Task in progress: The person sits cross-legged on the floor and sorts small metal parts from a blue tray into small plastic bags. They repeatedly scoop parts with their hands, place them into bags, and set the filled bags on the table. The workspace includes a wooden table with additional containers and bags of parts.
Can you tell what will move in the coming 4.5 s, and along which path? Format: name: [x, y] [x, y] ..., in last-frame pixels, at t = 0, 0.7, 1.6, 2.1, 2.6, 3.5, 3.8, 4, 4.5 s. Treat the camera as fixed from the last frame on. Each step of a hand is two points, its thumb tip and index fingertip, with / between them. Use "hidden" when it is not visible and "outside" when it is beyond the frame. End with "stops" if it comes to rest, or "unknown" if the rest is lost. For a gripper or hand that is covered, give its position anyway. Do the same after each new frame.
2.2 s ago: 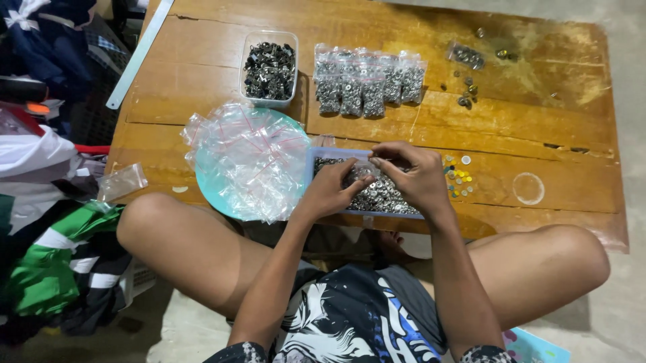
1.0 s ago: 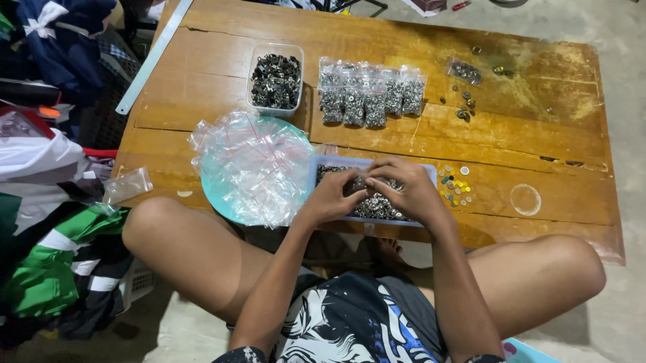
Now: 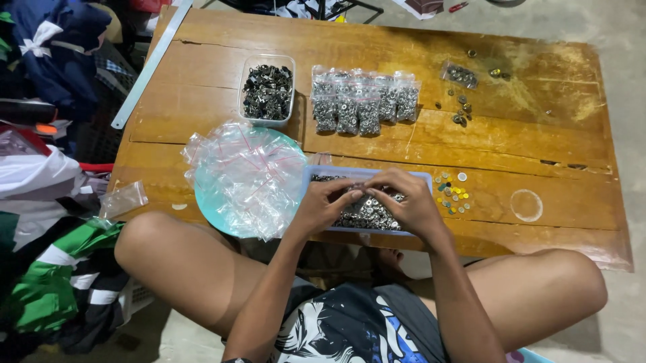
small zip bag full of metal parts: [357, 194] [368, 193] [397, 116] [390, 118] stops
small clear zip bag: hidden hidden hidden hidden hidden hidden hidden [252, 185] [371, 191]
left hand: [363, 191]/[365, 186] [376, 205]/[379, 184] [347, 179]/[348, 164] [337, 178]/[340, 172] [260, 189]/[243, 179] [249, 174]/[248, 168] [243, 174]/[246, 170] [258, 170]/[261, 166] [363, 192]/[366, 188]
right hand: [371, 192]/[363, 184] [384, 193]/[378, 186] [402, 111]/[401, 103] [421, 126]/[421, 109] [388, 193]/[385, 180] [385, 198]/[382, 184] [384, 199]/[381, 185] [385, 199]/[381, 185] [384, 188]/[379, 179]

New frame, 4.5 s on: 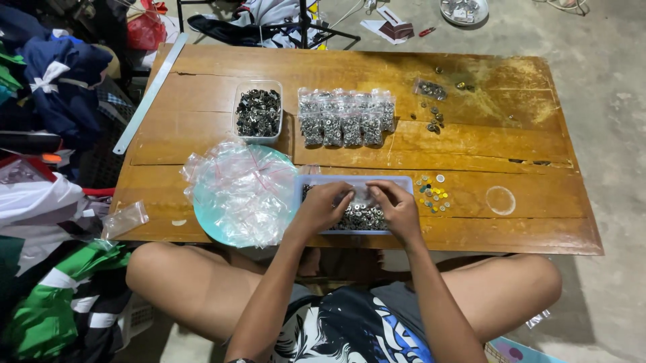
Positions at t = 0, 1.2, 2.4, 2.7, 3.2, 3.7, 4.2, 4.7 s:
small clear zip bag: [359, 195] [351, 204] [351, 203] [353, 200] [351, 208] [353, 211] [337, 197] [339, 197]
left hand: [352, 196]/[355, 192] [359, 208]/[353, 200] [351, 203]/[355, 196] [352, 214]/[361, 186] [354, 217]/[359, 193] [357, 219]/[361, 197] [349, 204]/[346, 182] [349, 206]/[346, 180]
right hand: [372, 190]/[366, 183] [357, 201]/[356, 199] [359, 198]/[356, 194] [358, 200]/[357, 194] [356, 203]/[359, 201] [352, 206]/[354, 208] [365, 196]/[365, 194] [345, 221]/[349, 207]

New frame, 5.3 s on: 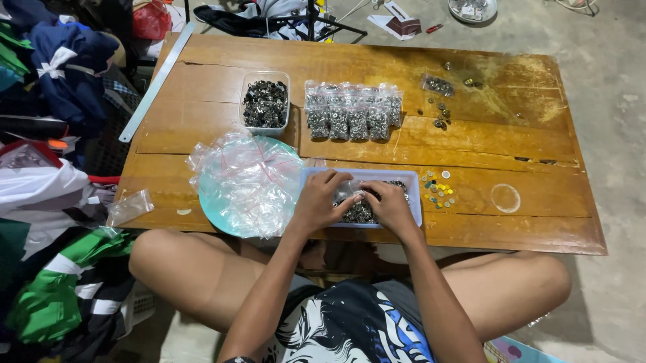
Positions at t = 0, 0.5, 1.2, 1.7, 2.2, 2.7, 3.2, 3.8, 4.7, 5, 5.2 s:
right hand: [364, 194]/[358, 187] [364, 189]/[358, 182] [373, 189]/[364, 179] [366, 189]/[361, 181] [368, 192]/[360, 185] [370, 185]/[364, 183] [355, 216]/[353, 208] [367, 215]/[361, 194] [371, 190]/[362, 186] [374, 196]/[364, 191] [357, 190]/[354, 186]

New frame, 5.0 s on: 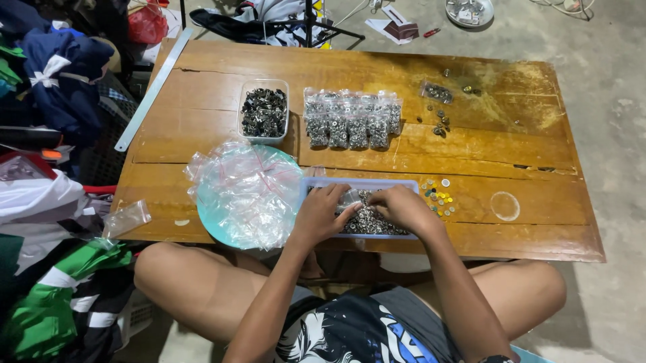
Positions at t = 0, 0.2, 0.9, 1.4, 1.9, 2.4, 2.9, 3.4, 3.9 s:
small clear zip bag: [349, 199] [345, 195] [333, 190] [323, 184] [331, 186] [336, 190] [342, 194] [345, 195] [347, 202]
left hand: [358, 207]/[351, 189] [355, 201]/[346, 183] [343, 191]/[339, 180] [330, 181]/[331, 172] [342, 185]/[337, 175] [348, 193]/[342, 181] [353, 199]/[347, 185] [355, 204]/[347, 182] [358, 213]/[353, 187]
right hand: [376, 208]/[365, 203] [358, 203]/[355, 198] [373, 233]/[371, 231] [323, 223]/[326, 218] [335, 221]/[327, 213] [345, 226]/[352, 226] [346, 231]/[357, 239] [378, 222]/[371, 202] [383, 201]/[377, 195]

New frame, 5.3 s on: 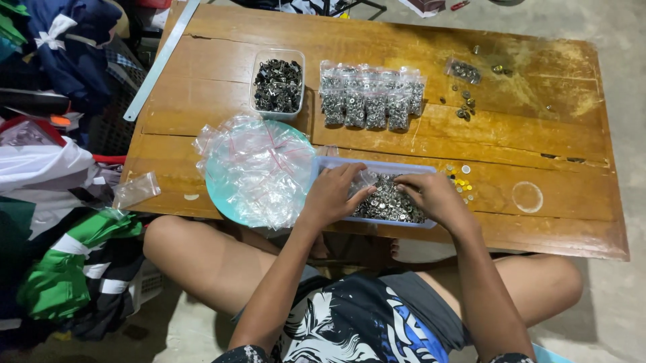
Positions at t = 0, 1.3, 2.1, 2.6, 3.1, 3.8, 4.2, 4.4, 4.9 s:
small clear zip bag: [362, 183] [351, 174] [359, 178] [361, 180] [366, 182] [370, 212] [368, 210] [369, 199] [365, 181]
left hand: [373, 192]/[367, 168] [364, 176]/[357, 159] [369, 184]/[362, 163] [370, 187]/[362, 165] [373, 191]/[368, 169] [383, 225]/[378, 192] [380, 224]/[376, 197] [372, 208]/[373, 186] [378, 194]/[369, 163]
right hand: [399, 187]/[392, 181] [376, 194]/[367, 195] [391, 183]/[387, 176] [392, 177]/[387, 170] [379, 176]/[385, 171] [381, 203]/[377, 196] [381, 214]/[377, 205] [397, 198]/[391, 188] [399, 197]/[388, 187]

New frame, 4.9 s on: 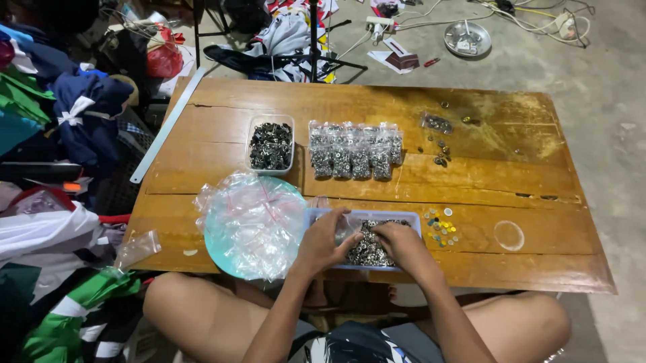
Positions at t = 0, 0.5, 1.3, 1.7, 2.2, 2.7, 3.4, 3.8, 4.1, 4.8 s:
right hand: [380, 240]/[371, 232] [380, 236]/[376, 230] [361, 224]/[354, 214] [358, 225]/[353, 219] [366, 224]/[355, 216] [358, 252]/[354, 236] [380, 234]/[371, 230] [375, 226]/[372, 222] [369, 228]/[358, 218] [357, 226]/[353, 224]

